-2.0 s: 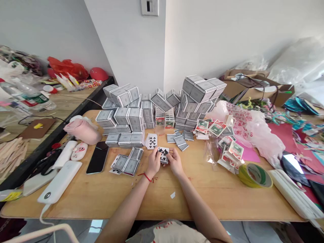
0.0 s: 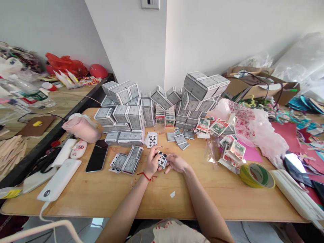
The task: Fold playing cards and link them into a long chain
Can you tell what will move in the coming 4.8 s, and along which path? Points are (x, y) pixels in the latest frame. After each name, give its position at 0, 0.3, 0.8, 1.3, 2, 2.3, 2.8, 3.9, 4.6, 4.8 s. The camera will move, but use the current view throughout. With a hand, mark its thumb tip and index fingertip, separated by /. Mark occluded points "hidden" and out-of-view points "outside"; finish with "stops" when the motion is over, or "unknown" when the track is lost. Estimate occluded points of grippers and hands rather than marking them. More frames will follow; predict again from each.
folded grey-backed playing cards: (163, 161) (163, 159) (162, 158) (162, 158) (163, 153) (163, 153) (163, 154) (170, 152) stops
left hand: (161, 154)/(161, 148) (164, 153)/(163, 154) (163, 151)/(164, 152) (163, 149)/(162, 153) (158, 153)/(161, 145) (157, 152)/(160, 145) (160, 151)/(161, 147) (156, 152)/(156, 148) (168, 161)/(167, 163) (167, 161)/(165, 163)
right hand: (165, 156)/(161, 160) (166, 155)/(162, 158) (164, 156)/(161, 157) (163, 155)/(161, 158) (167, 154)/(164, 151) (168, 153)/(164, 150) (167, 156)/(165, 155) (176, 149)/(170, 148) (173, 151)/(169, 149) (172, 151)/(169, 149)

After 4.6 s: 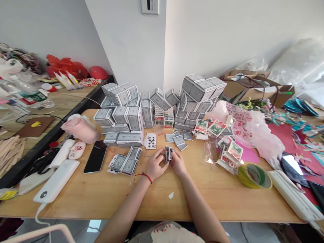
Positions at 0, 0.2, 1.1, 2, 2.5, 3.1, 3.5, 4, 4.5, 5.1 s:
left hand: (167, 162)/(166, 164) (166, 162)/(164, 163) (165, 161)/(163, 163) (165, 162)/(167, 153) (166, 161)/(165, 163) (162, 157)/(161, 155) (166, 162)/(164, 148) (167, 163)/(167, 150) (164, 160)/(163, 149) (162, 160)/(164, 150)
right hand: (171, 151)/(168, 150) (170, 152)/(167, 150) (167, 154)/(165, 151) (166, 156)/(165, 152) (168, 156)/(173, 148) (167, 157)/(172, 146) (169, 157)/(169, 147) (170, 159)/(169, 148) (170, 154)/(165, 154) (167, 154)/(164, 155)

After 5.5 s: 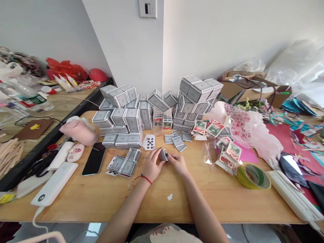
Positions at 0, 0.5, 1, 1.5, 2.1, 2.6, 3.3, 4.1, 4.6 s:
left hand: (163, 161)/(162, 150) (164, 162)/(164, 152) (163, 161)/(163, 151) (162, 161)/(162, 151) (159, 159)/(162, 157) (159, 156)/(160, 152) (161, 156)/(162, 156) (158, 154)/(161, 159) (157, 153)/(160, 159)
right hand: (167, 155)/(164, 159) (167, 156)/(166, 160) (166, 161)/(164, 151) (166, 162)/(163, 153) (167, 161)/(162, 156) (168, 157)/(167, 156) (168, 156)/(168, 158) (169, 156)/(167, 151) (166, 157)/(165, 151)

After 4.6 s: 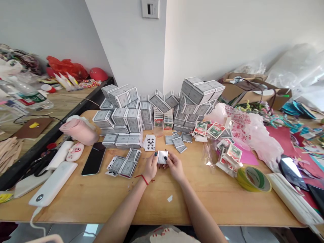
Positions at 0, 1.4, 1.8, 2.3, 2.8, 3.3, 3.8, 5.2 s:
folded grey-backed playing cards: (163, 157) (166, 160) (167, 160) (167, 161) (169, 162) (168, 159) (166, 160) (162, 162)
left hand: (157, 154)/(161, 160) (163, 154)/(165, 159) (165, 154)/(167, 161) (165, 157)/(165, 164) (167, 156)/(166, 164) (165, 155)/(166, 160) (164, 155)/(162, 158) (163, 162)/(163, 162)
right hand: (167, 158)/(166, 151) (166, 152)/(165, 162) (169, 156)/(167, 162) (169, 157)/(168, 165) (171, 156)/(171, 164) (170, 155)/(169, 164) (168, 157)/(167, 166) (166, 162)/(163, 165)

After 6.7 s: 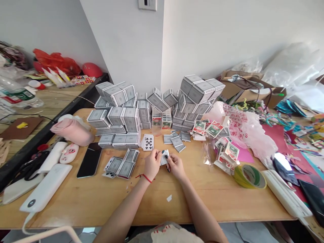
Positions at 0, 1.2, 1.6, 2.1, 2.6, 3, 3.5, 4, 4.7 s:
folded grey-backed playing cards: (164, 158) (159, 164) (160, 167) (164, 158) (166, 160) (167, 160) (170, 143) stops
pair of black club playing cards: hidden hidden hidden hidden hidden (148, 142) (148, 140) (151, 142) (166, 154)
left hand: (161, 153)/(161, 156) (160, 156)/(160, 159) (163, 156)/(158, 161) (158, 153)/(160, 157) (161, 156)/(163, 162) (163, 155)/(164, 162) (156, 152)/(158, 145) (155, 153)/(159, 146) (157, 156)/(160, 148)
right hand: (167, 156)/(166, 160) (160, 162)/(161, 162) (160, 168)/(162, 167) (167, 157)/(165, 161) (171, 153)/(167, 162) (172, 151)/(171, 164) (174, 150)/(172, 150) (170, 153)/(169, 149) (168, 152)/(167, 156)

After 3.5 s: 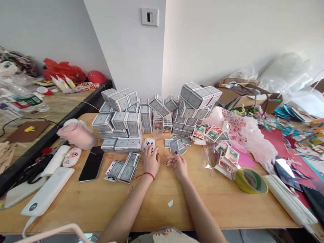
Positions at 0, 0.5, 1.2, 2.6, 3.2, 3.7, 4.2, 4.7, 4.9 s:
pair of black club playing cards: (149, 144) (153, 145) (167, 157) (165, 159) stops
left hand: (158, 155)/(159, 149) (157, 156)/(160, 150) (158, 160)/(162, 152) (154, 156)/(157, 153) (160, 160)/(159, 153) (158, 159)/(159, 155) (158, 159)/(155, 164) stops
right hand: (175, 154)/(173, 154) (171, 157)/(170, 153) (169, 156)/(168, 160) (170, 158)/(169, 157) (168, 160)/(169, 162) (169, 159)/(169, 162) (169, 159)/(168, 160) stops

